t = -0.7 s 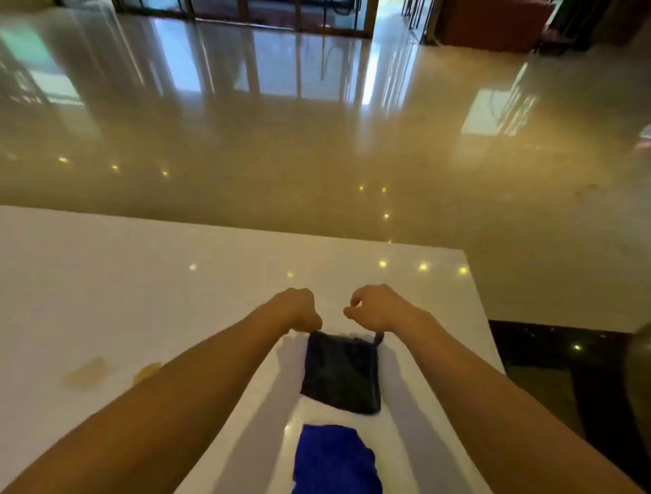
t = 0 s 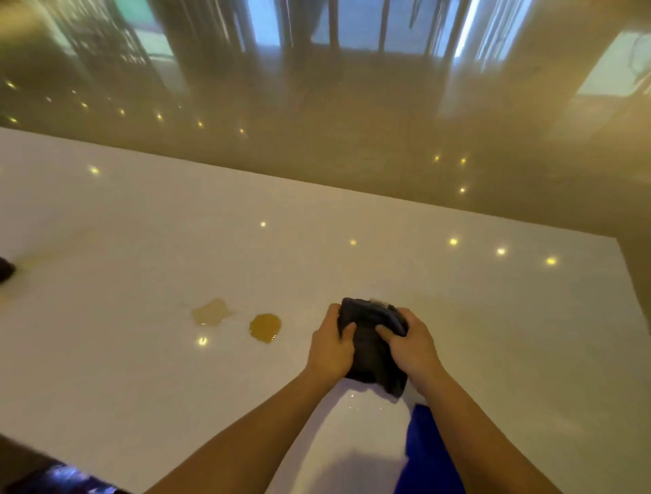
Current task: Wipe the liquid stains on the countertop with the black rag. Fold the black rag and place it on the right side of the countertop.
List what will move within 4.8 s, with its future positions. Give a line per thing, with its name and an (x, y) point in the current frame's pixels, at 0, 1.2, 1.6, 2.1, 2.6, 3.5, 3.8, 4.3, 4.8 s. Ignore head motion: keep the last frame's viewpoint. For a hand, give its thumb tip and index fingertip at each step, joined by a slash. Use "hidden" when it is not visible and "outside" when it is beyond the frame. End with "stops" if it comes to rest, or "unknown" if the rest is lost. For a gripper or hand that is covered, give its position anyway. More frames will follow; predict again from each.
black rag: (372, 344) (275, 305) (230, 442) (198, 319) (246, 427) (271, 319) (303, 368) (252, 394) (320, 359)
left hand: (353, 323)/(352, 310) (194, 361)/(173, 334) (191, 362)/(171, 335) (178, 360)/(169, 341) (166, 371)/(169, 356) (190, 364)/(174, 334) (192, 366)/(177, 336) (188, 360)/(173, 337) (297, 345)/(296, 335)
right hand: (378, 328)/(380, 314) (249, 296)/(274, 271) (187, 435)/(220, 396) (182, 299)/(195, 278) (206, 430)/(215, 383) (224, 315)/(241, 285) (264, 390)/(252, 356) (235, 387)/(243, 345) (337, 361)/(340, 348)

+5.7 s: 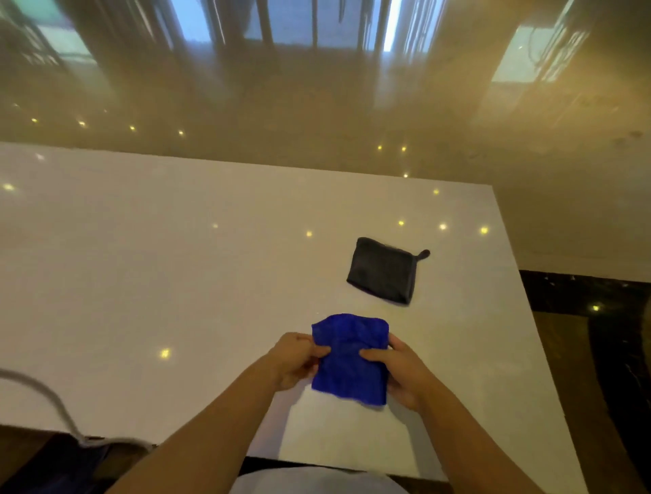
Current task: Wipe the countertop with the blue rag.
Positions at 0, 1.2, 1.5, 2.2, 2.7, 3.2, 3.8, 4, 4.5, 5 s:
blue rag: (351, 359) (200, 284) (207, 247) (177, 232) (199, 271) (139, 413) (186, 357) (176, 383) (192, 375) (344, 358)
left hand: (330, 355)/(326, 350) (119, 317)/(103, 295) (123, 315)/(107, 293) (101, 307)/(102, 294) (109, 313)/(107, 295) (104, 313)/(106, 296) (115, 309)/(102, 282) (125, 319)/(108, 303) (198, 350)/(203, 343) (321, 336)/(319, 325)
right hand: (355, 356)/(358, 335) (167, 297)/(182, 267) (177, 260)/(190, 235) (148, 244)/(157, 224) (172, 281)/(181, 257) (91, 442)/(109, 396) (142, 362)/(167, 324) (155, 380)/(183, 337) (194, 371)/(201, 361) (377, 375)/(377, 352)

